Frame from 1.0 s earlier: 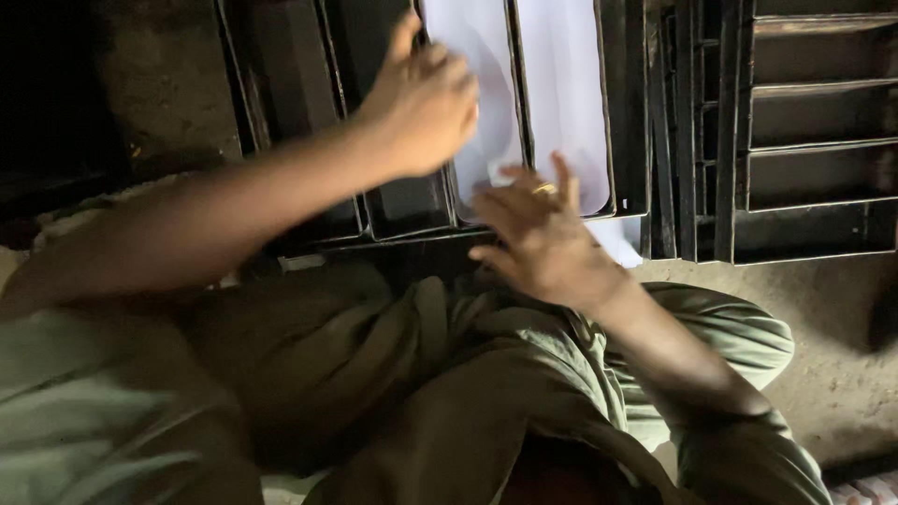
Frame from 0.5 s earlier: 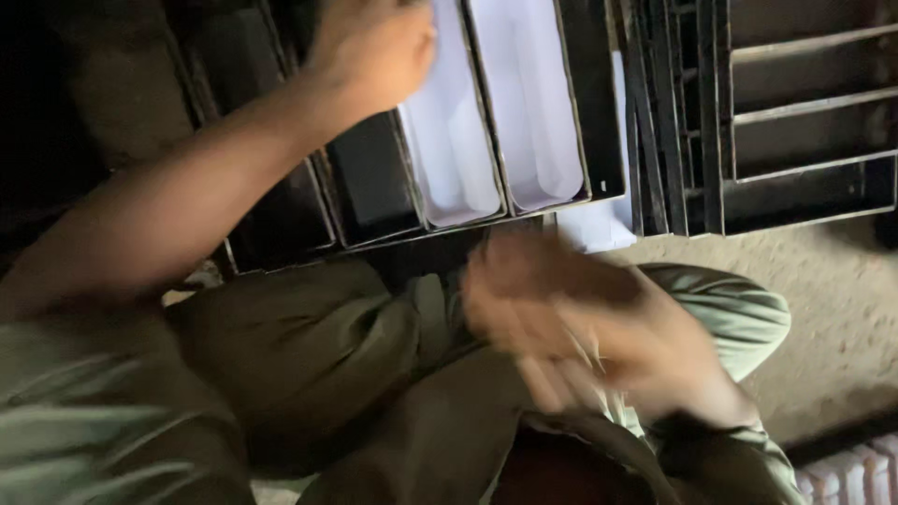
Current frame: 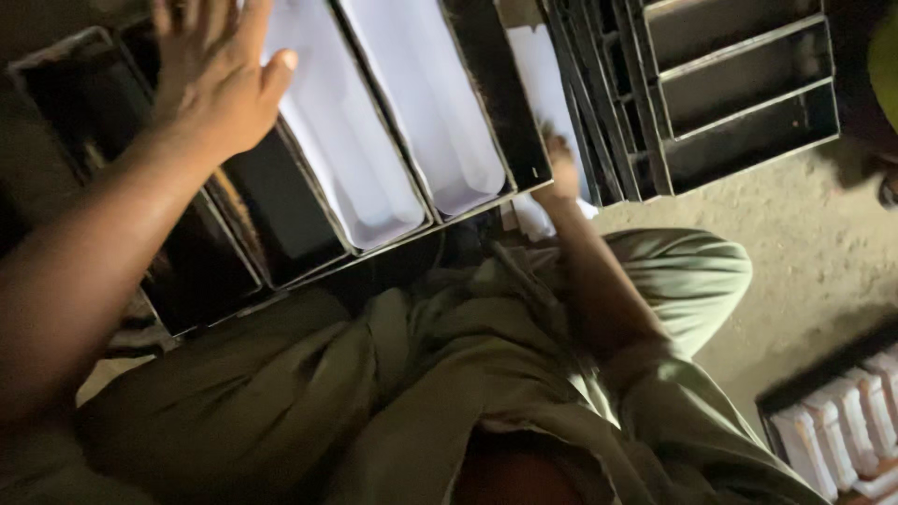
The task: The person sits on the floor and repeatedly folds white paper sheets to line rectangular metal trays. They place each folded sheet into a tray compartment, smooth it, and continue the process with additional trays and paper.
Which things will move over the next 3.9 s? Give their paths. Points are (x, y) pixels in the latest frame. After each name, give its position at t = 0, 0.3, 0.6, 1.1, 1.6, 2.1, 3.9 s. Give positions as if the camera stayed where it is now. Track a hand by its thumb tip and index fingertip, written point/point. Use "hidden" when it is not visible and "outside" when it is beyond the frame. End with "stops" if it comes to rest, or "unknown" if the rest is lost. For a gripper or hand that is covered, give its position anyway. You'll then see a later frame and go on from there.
white paper liner sheet: (540, 105) (540, 105) (543, 130) (318, 162) (283, 181) (305, 178) (258, 155)
left hand: (294, 59)/outside (291, 62)/outside (296, 53)/outside (306, 59)/(316, 43) (223, 56)/(257, 57) (223, 64)/(238, 38) (153, 95)/(136, 35)
right hand: (536, 141)/(540, 116) (513, 167)/(525, 162) (545, 152)/(548, 148) (353, 208)/(346, 147) (337, 62)/(319, 29) (329, 78)/(312, 50) (413, 236)/(362, 193)

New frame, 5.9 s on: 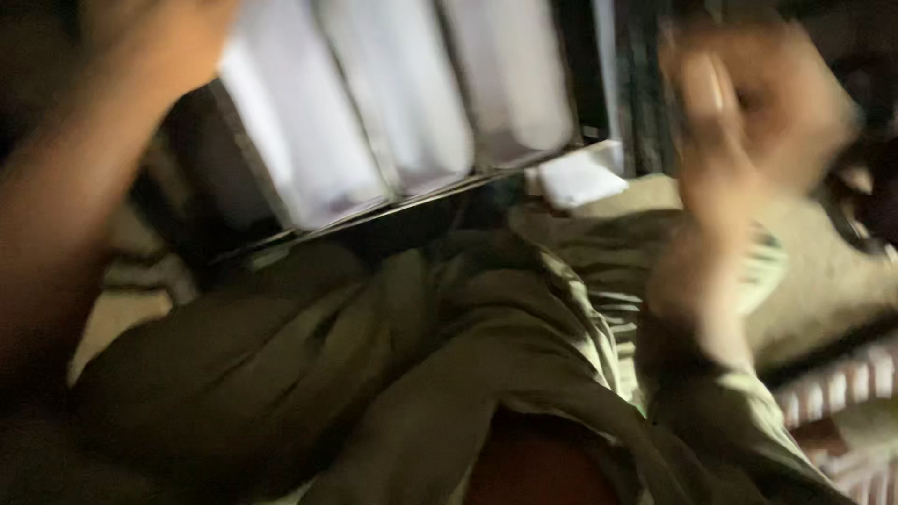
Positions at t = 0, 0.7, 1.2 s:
white paper liner sheet: (596, 147) (596, 147) (608, 92)
right hand: (749, 102)/(725, 76) (564, 124)/(573, 132) (605, 122)/(612, 116)

